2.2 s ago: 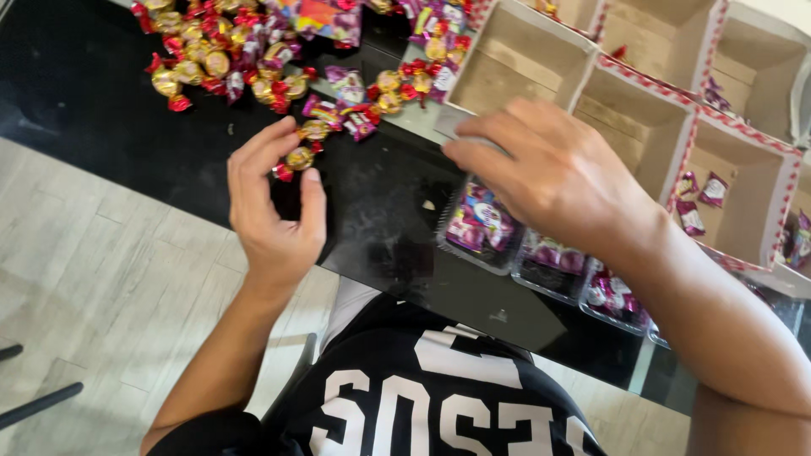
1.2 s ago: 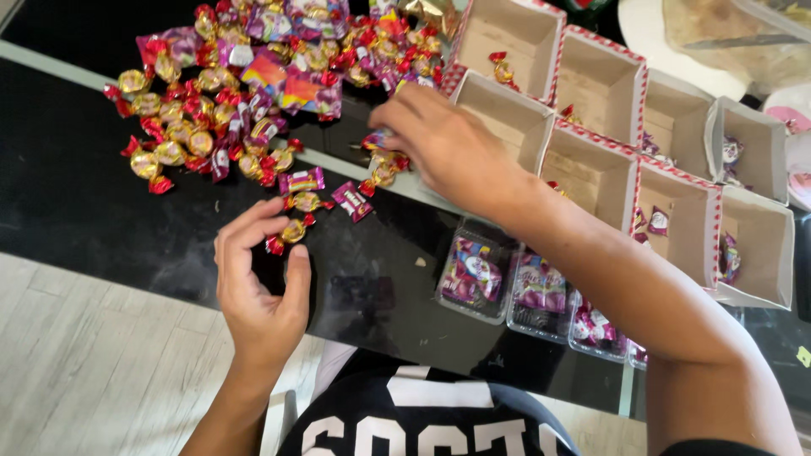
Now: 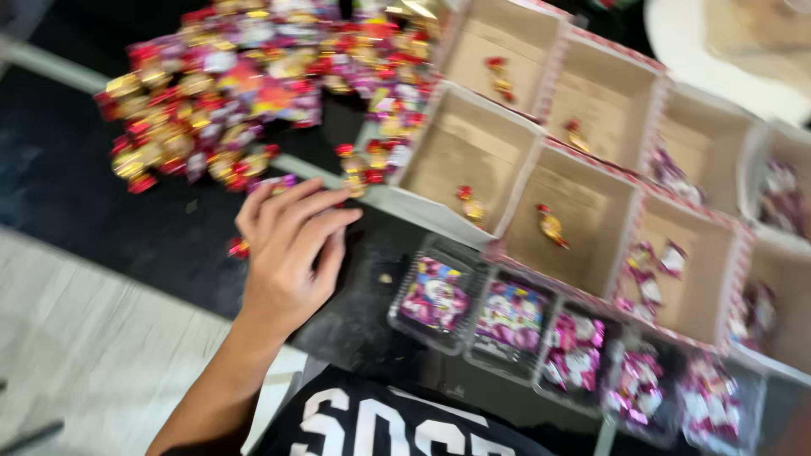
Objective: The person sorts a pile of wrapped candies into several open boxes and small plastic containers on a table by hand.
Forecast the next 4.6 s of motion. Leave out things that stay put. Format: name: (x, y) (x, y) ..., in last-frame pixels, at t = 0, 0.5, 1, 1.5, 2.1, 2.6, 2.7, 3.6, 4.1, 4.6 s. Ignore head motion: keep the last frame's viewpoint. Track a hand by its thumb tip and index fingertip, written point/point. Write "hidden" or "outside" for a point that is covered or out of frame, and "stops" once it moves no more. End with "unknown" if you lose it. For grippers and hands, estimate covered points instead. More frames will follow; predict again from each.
left hand: (334, 223)/(343, 211) (170, 243)/(138, 218) (162, 231)/(143, 210) (221, 234)/(215, 214) (247, 221)/(249, 193) (278, 229)/(283, 218) (249, 224)/(248, 210) (364, 183)/(365, 123) (367, 152)/(389, 120) (359, 28)/(358, 26)
right hand: (716, 181)/(737, 161) (446, 231)/(422, 204) (194, 55)/(181, 38) (211, 90)/(208, 65) outside (764, 406)/(793, 407) (761, 413)/(783, 413) outside/(354, 445) (611, 328)/(637, 275) (592, 346)/(617, 253)

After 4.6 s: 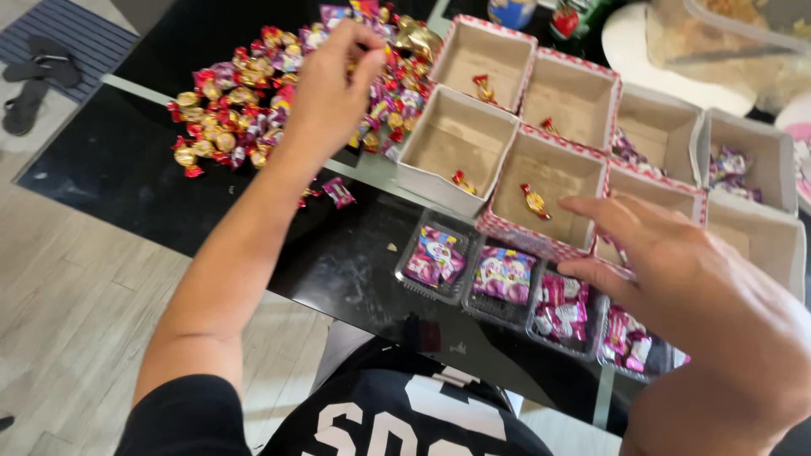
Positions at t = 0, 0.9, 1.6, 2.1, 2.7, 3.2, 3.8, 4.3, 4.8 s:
gold candy with red ends: (356, 60) hidden hidden hidden (467, 193) stops
gold candy with red ends: hidden hidden (515, 222) (534, 253) (547, 209) stops
left hand: (378, 50)/(377, 50) (471, 179)/(484, 164) (530, 104)/(570, 163) (539, 125)/(575, 195) (416, 102)/(420, 97) (411, 122)/(415, 122) (476, 98)/(474, 77) (471, 117)/(492, 105) (412, 34)/(407, 12)
right hand: (561, 267)/(572, 191) (600, 285)/(610, 212) (538, 216)/(532, 171) (516, 244)/(509, 209) (551, 213)/(544, 176) (564, 175)/(565, 152) (600, 180)/(598, 166) (557, 148)/(559, 139) (356, 161)/(346, 135)

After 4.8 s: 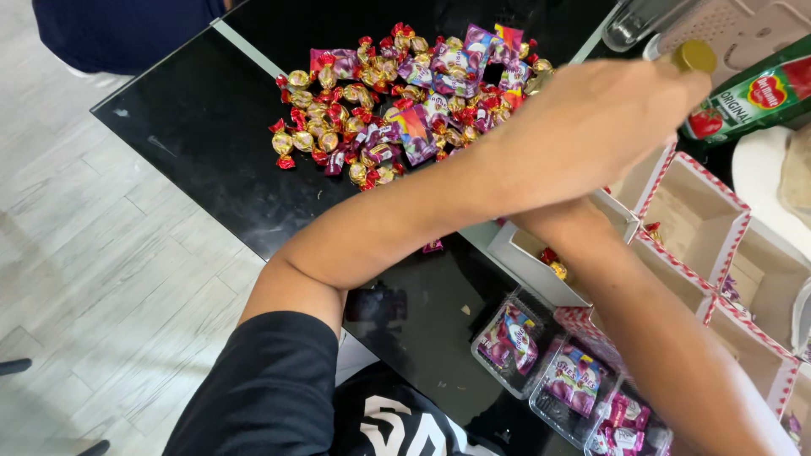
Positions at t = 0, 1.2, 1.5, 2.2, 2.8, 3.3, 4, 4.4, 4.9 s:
gold candy with red ends: hidden (691, 206) (683, 213) (663, 228) stops
purple and orange candy packet: (416, 133) hidden hidden (435, 138) (433, 124) (552, 249) (595, 379) stops
colorful grape candy packet: (461, 161) (461, 161) (461, 161) (453, 156) (575, 172) (667, 397) (560, 317) stops
small purple wrapped candy: (432, 246) (432, 246) (432, 246) (432, 246) (432, 246) (432, 246) (432, 246) (432, 246) (435, 220)
right hand: (490, 187)/(491, 159) (681, 202)/(701, 195) (615, 193)/(631, 172) (453, 186)/(476, 166) (577, 190)/(591, 174) (689, 407)/(684, 389) (595, 432)/(653, 399) (555, 421)/(566, 405) (447, 262)/(433, 229)

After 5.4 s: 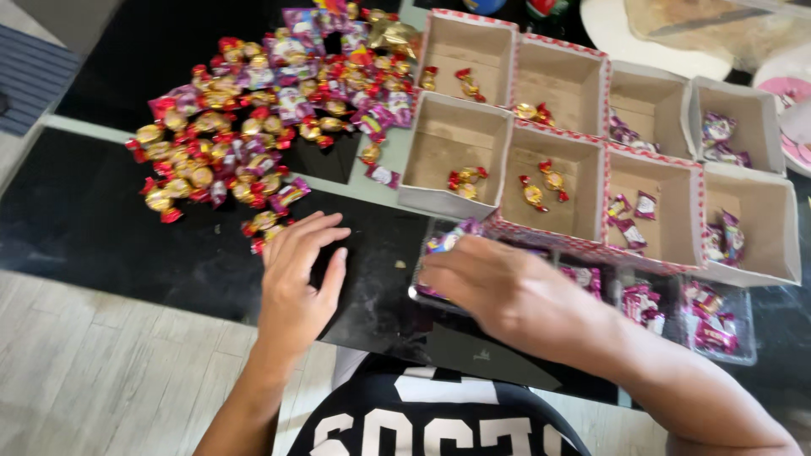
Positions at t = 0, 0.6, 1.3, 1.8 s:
small purple wrapped candy: (457, 213) (655, 218) (643, 238) hidden
left hand: (340, 249)/(338, 230) (385, 209)/(390, 200) (364, 209)/(370, 195) (252, 219)/(237, 198)
right hand: (464, 303)/(432, 270) (681, 224)/(687, 210) (673, 240)/(688, 231) (676, 226)/(684, 221)

